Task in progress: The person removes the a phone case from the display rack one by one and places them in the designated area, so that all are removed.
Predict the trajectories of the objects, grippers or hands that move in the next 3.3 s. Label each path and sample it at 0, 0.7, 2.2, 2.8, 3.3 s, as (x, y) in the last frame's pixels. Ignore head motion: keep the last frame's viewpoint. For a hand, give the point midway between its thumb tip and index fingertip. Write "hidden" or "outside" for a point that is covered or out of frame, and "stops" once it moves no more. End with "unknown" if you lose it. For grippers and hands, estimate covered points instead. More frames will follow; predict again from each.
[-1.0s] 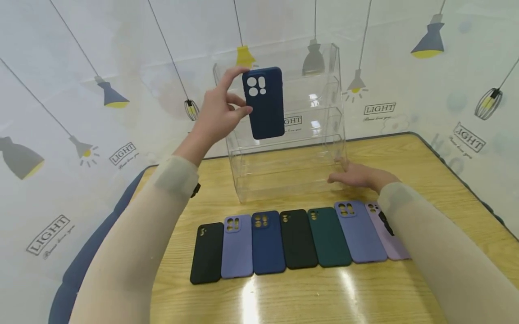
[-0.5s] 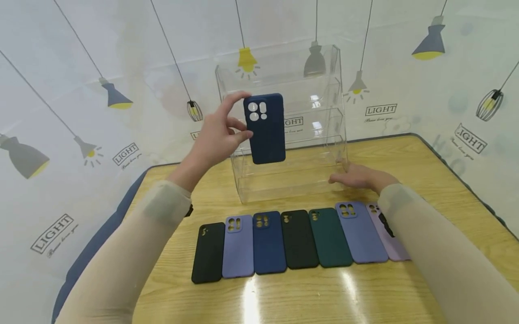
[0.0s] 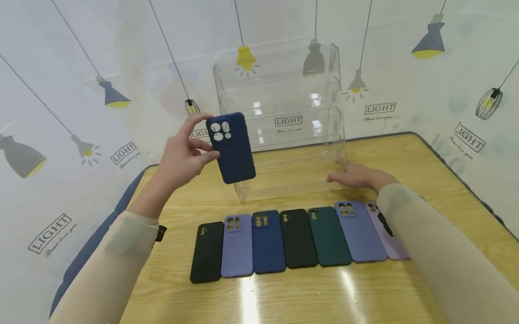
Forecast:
navy blue phone case: (232, 148) (163, 228) (178, 253) stops
left hand: (219, 136) (159, 207) (184, 227) stops

